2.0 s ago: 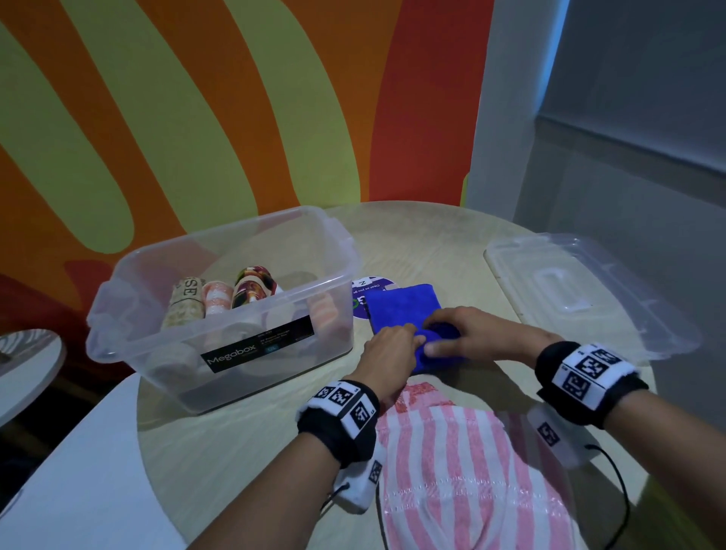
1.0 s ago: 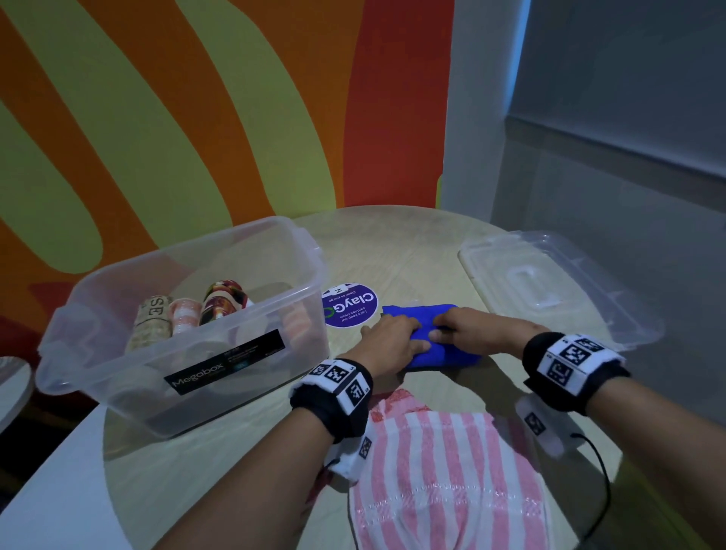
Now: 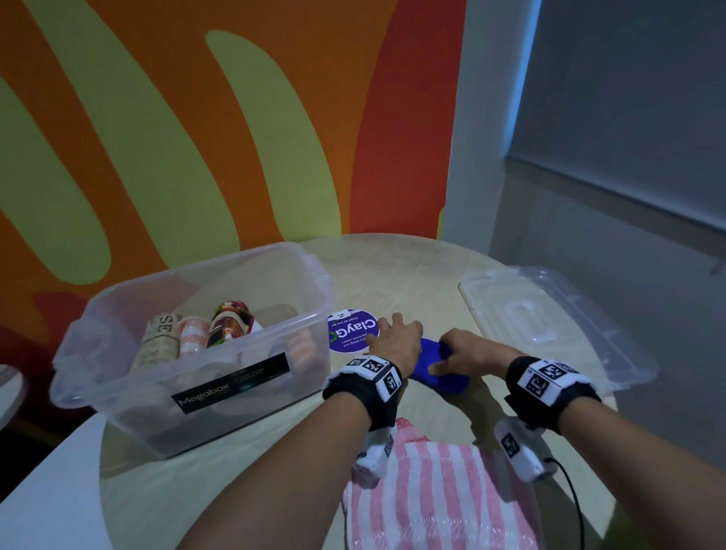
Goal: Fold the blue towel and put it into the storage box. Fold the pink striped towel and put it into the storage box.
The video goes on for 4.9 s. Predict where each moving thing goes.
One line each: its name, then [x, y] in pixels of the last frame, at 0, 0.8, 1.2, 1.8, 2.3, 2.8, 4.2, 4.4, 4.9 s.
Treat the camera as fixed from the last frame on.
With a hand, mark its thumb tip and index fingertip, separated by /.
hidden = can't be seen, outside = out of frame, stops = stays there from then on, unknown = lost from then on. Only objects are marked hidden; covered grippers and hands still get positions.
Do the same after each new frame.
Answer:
blue towel: [434, 365] [247, 284] [249, 324] [270, 321] stops
coral-pink striped towel: [406, 432] [406, 432] [406, 432] [406, 432] [332, 453] [349, 409] [352, 351] [354, 346] [347, 332]
light pink and white striped towel: [440, 499] [440, 499] [440, 499] [440, 499] outside outside stops
left hand: [413, 349]/[416, 336] [182, 326]/[173, 335] [206, 336]/[195, 342] [331, 388]/[315, 398] [359, 387]/[359, 393] [386, 291]/[378, 304] [334, 143]/[339, 123] [317, 131]/[348, 154] [303, 158]/[327, 185]
right hand: [429, 369]/[443, 359] [245, 292]/[262, 262] [267, 333]/[283, 329] [344, 377]/[364, 386] [386, 430]/[376, 407] [387, 306]/[369, 281] [344, 156]/[354, 157] [350, 155]/[375, 157] [340, 311]/[333, 299]

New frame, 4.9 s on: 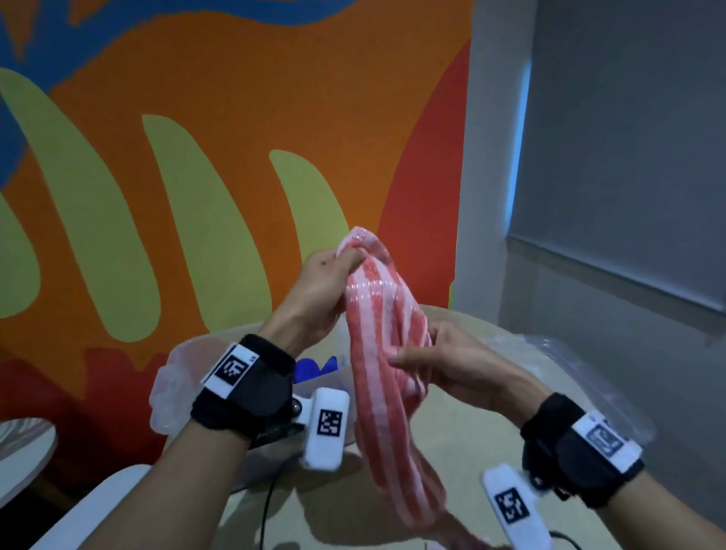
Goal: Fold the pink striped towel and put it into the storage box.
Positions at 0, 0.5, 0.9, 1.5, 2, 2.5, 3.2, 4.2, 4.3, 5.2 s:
coral-pink striped towel: [388, 374] [433, 383] [440, 358] [437, 419] [438, 397] [412, 431] [411, 434] [414, 428] [413, 425] [412, 434]
left hand: [363, 253]/[377, 270] [407, 353]/[417, 361] [439, 374]/[432, 371] [431, 433]/[436, 424] [427, 424]/[431, 418] [394, 485]/[388, 460] [412, 506]/[411, 503] [416, 481]/[412, 487] [412, 477]/[410, 483] [424, 499]/[422, 500]
right hand: [386, 357]/[378, 350] [434, 307]/[432, 314] [460, 296]/[454, 308] [479, 331]/[477, 340] [465, 327]/[459, 356] [429, 536]/[423, 503] [432, 502]/[448, 508] outside [466, 538]/[472, 539] [445, 469]/[444, 458]

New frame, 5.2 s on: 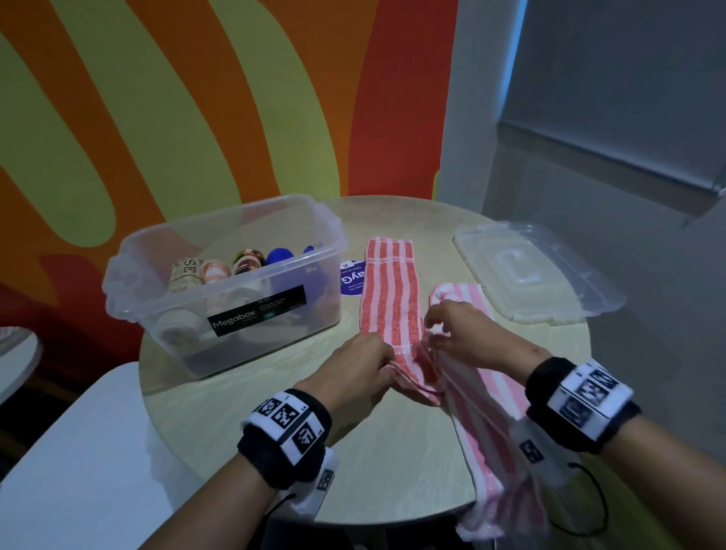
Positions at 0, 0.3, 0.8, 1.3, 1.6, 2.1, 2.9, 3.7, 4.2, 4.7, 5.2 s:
coral-pink striped towel: [392, 312] [391, 324] [392, 330] [388, 343] [388, 338] [391, 345] [384, 356] [383, 361] [387, 355] [390, 357] [385, 352]
light pink and white striped towel: [485, 403] [481, 370] stops
left hand: [403, 365]/[402, 367] [385, 393]/[386, 396] [390, 376]/[392, 385] [373, 413]/[372, 425] [384, 409]/[383, 407] [385, 402]/[380, 401] [394, 414]/[380, 409] [381, 400]/[379, 401] [392, 408]/[377, 426] [396, 390]/[383, 393] [391, 386]/[387, 394]
right hand: [424, 339]/[424, 330] [409, 405]/[411, 406] [428, 392]/[423, 400] [407, 437]/[404, 420] [416, 408]/[417, 415] [418, 409]/[421, 411] [402, 413]/[426, 428] [405, 429]/[403, 411] [398, 441]/[408, 418] [407, 426]/[409, 401] [405, 390]/[400, 373]

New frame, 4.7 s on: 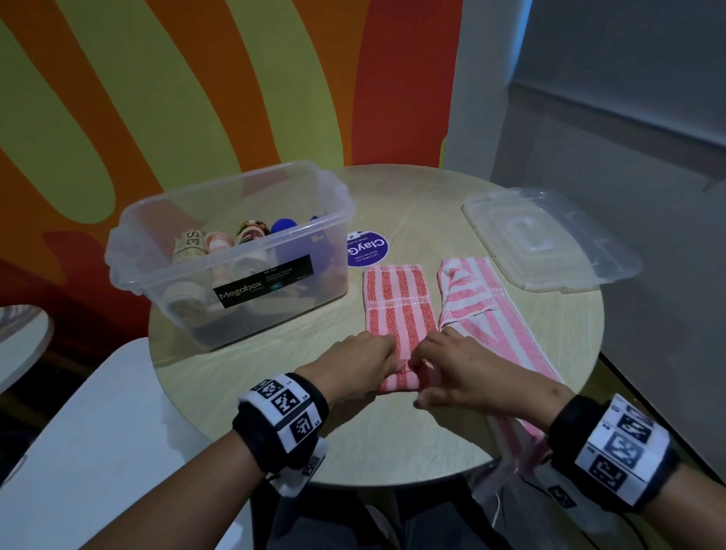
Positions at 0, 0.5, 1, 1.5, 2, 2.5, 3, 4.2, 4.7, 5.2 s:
coral-pink striped towel: [399, 327] [394, 322] [389, 324] [394, 340] [398, 336] [393, 333] [390, 332] [270, 199] [270, 221] [270, 221]
light pink and white striped towel: [495, 338] [495, 338] [495, 338] [495, 338] [495, 338] [495, 338] [495, 338] [495, 338] [495, 338] [509, 363]
left hand: [406, 359]/[393, 362] [401, 355]/[397, 363] [402, 362]/[393, 361] [395, 362]/[387, 362] [404, 366]/[391, 361] [388, 325]/[378, 316] [383, 316]/[375, 323] [225, 218]/[206, 238] [241, 191]/[232, 195] [452, 309]/[448, 301]
right hand: [417, 394]/[419, 370] [415, 358]/[410, 342] [407, 385]/[414, 360] [410, 346]/[409, 341] [420, 359]/[414, 349] [413, 349]/[407, 335] [397, 324]/[402, 319] [264, 199]/[278, 191] [272, 186]/[295, 196] [493, 314]/[529, 315]

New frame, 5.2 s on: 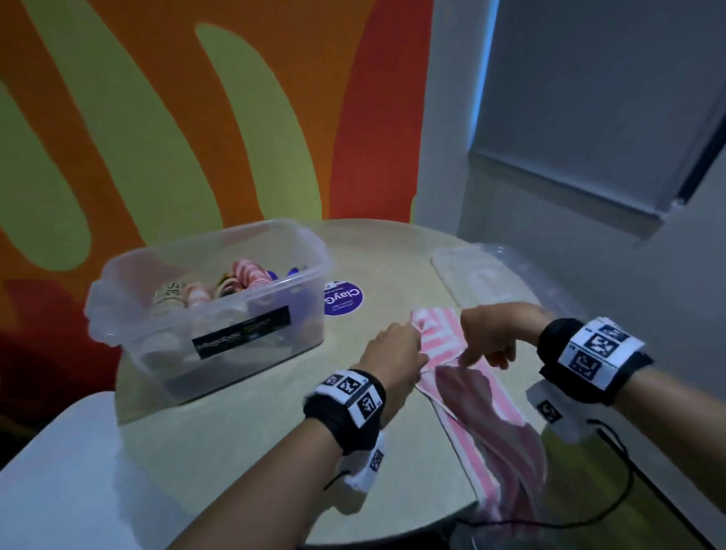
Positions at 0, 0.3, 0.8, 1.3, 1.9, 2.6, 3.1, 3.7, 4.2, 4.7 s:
light pink and white striped towel: [476, 408] [472, 421] [434, 414] [439, 418] [429, 426] [463, 379] [423, 316] [411, 316] [405, 322] [392, 254]
left hand: [422, 357]/[419, 349] [419, 367]/[416, 372] [363, 386]/[361, 368] [384, 367]/[383, 369] [378, 374]/[373, 380] [444, 318]/[440, 293] [406, 199]/[390, 187] [399, 174]/[394, 162] [398, 172]/[403, 170] [351, 84]/[353, 95]
right hand: [459, 361]/[490, 361] [443, 410]/[464, 403] [428, 360]/[449, 369] [420, 386]/[430, 377] [397, 355]/[403, 351] [427, 267]/[430, 274] [452, 199]/[469, 193] [410, 179]/[420, 187] [434, 185]/[395, 159] [444, 73]/[449, 94]

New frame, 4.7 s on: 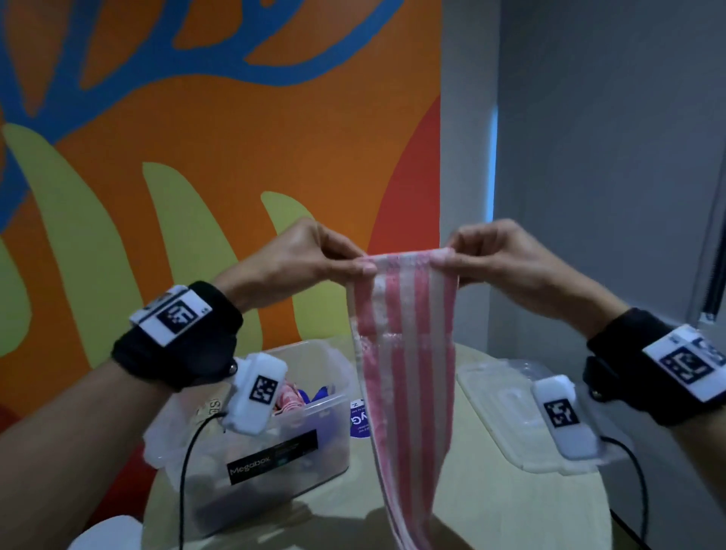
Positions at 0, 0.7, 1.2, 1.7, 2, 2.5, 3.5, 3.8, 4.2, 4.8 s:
light pink and white striped towel: [406, 391] [400, 296] [391, 467] [389, 476] [387, 477] [389, 488] [389, 490] [390, 488] [391, 503] [390, 501]
left hand: [370, 271]/[372, 273] [383, 252]/[385, 244] outside outside [373, 542]/[384, 548] outside outside outside outside outside
right hand: [435, 263]/[441, 273] [434, 267]/[442, 269] outside [439, 541]/[457, 549] outside/[412, 539] outside outside outside outside outside

